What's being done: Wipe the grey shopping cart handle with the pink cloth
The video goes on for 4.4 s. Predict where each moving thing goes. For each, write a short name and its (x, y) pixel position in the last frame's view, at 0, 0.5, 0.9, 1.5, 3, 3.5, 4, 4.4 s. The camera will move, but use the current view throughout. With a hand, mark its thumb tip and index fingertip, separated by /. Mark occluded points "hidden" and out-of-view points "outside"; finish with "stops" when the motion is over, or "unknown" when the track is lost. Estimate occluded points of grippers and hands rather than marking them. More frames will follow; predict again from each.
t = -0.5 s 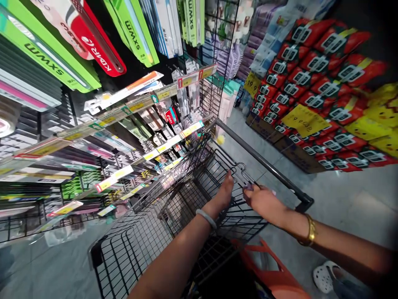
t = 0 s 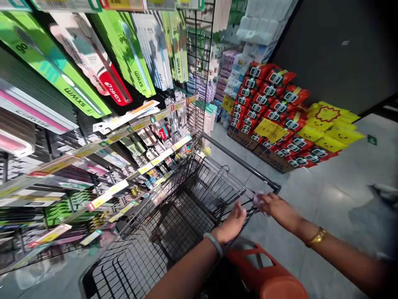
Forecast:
pink cloth: (260, 202) (261, 188) (222, 150) (223, 148) (252, 174) (259, 182) (268, 191) (254, 231)
left hand: (246, 210)/(238, 202) (256, 207)/(243, 188) (238, 173)/(228, 162) (234, 169)/(225, 157) (237, 181)/(219, 169) (249, 203)/(233, 190) (242, 237)/(240, 223) (245, 238)/(242, 229)
right hand: (266, 206)/(259, 208) (263, 177)/(255, 172) (222, 150)/(218, 141) (220, 151)/(221, 144) (248, 170)/(245, 164) unknown

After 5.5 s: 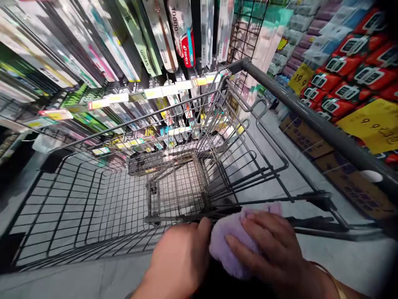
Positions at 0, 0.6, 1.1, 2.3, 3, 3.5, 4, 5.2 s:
pink cloth: (235, 241) (273, 251) (275, 267) (269, 249) (246, 283) (205, 291) (193, 274) outside
left hand: (205, 248)/(205, 243) (245, 255)/(224, 237) (254, 246)/(230, 249) (251, 228)/(228, 237) (212, 245)/(198, 238) (183, 242)/(176, 239) (181, 241)/(177, 241) outside
right hand: (245, 248)/(226, 244) (275, 258)/(259, 249) (292, 269)/(281, 261) (269, 257)/(276, 250) (246, 282)/(247, 276) (213, 294)/(204, 294) (203, 277)/(191, 278) outside

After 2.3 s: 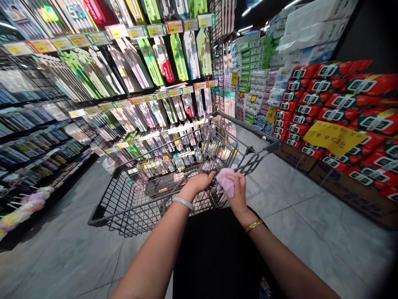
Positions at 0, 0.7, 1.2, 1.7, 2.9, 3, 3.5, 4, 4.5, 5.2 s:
pink cloth: (226, 181) (213, 192) (194, 191) (191, 198) (178, 201) (185, 199) (182, 204) (177, 205) (171, 210) (163, 218)
left hand: (216, 171)/(211, 188) (198, 178)/(194, 187) (187, 183)/(183, 194) (186, 185)/(184, 194) (178, 212)/(178, 198) (183, 212)/(187, 200) (182, 212)/(179, 201) (177, 215)/(174, 203) (173, 214)/(168, 204) (164, 222)/(159, 218)
right hand: (228, 187)/(228, 179) (214, 193)/(213, 186) (198, 194)/(194, 190) (196, 200)/(190, 198) (182, 187)/(178, 189) (179, 182)/(180, 184) (178, 185)/(187, 187) (178, 185)/(187, 187) (157, 194)/(170, 194) (150, 202)/(166, 200)

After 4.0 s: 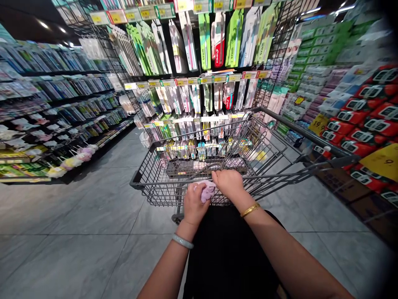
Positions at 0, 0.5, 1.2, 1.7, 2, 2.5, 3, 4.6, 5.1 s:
pink cloth: (207, 191) (201, 194) (189, 199) (176, 196) (171, 196) (166, 198) (156, 201) hidden (196, 201)
left hand: (205, 200)/(204, 189) (201, 198)/(199, 188) (190, 202)/(186, 198) (180, 199)/(175, 196) (174, 198)/(169, 196) (168, 198)/(163, 197) (157, 199)/(153, 200) unknown
right hand: (214, 173)/(219, 178) (194, 175)/(202, 179) (185, 181)/(196, 183) stops

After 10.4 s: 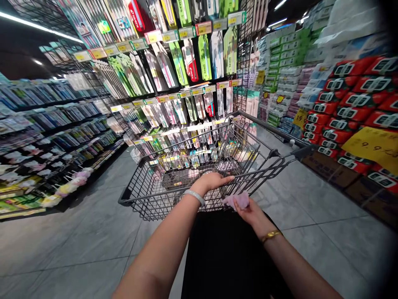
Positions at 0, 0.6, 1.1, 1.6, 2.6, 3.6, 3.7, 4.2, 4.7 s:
pink cloth: (238, 200) (247, 193) (246, 192) (243, 198) (253, 192) (252, 186) (260, 174) (260, 170) (257, 176)
left hand: (236, 178)/(223, 188) (235, 178)/(224, 187) (234, 178)/(225, 184) (247, 174)/(236, 183) (247, 175)/(232, 185) (246, 174)/(234, 183) (246, 174)/(234, 182) (240, 170)/(233, 180) (229, 172)/(221, 182)
right hand: (243, 197)/(242, 194) (253, 188)/(252, 186) (253, 186)/(254, 184) (249, 191)/(253, 190) (256, 185)/(263, 183) (254, 190)/(253, 180) (258, 184)/(262, 173) (260, 181)/(259, 171) (260, 185)/(254, 174)

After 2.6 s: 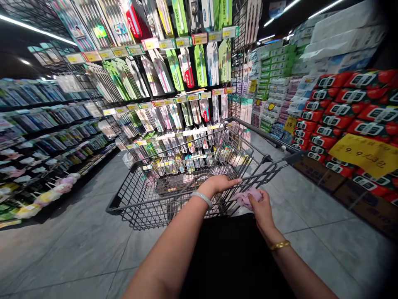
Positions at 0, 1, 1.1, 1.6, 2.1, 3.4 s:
pink cloth: (249, 197) (249, 191) (256, 179) (256, 175) (253, 180) (236, 182)
left hand: (244, 180)/(229, 190) (243, 179)/(230, 187) (243, 179)/(231, 187) (237, 175)/(229, 184) (226, 176)/(217, 187) (209, 181)/(206, 193)
right hand: (252, 190)/(259, 187) (250, 195)/(250, 185) (255, 188)/(258, 178) (256, 186)/(255, 175) (257, 189)/(250, 178) (241, 195)/(231, 187)

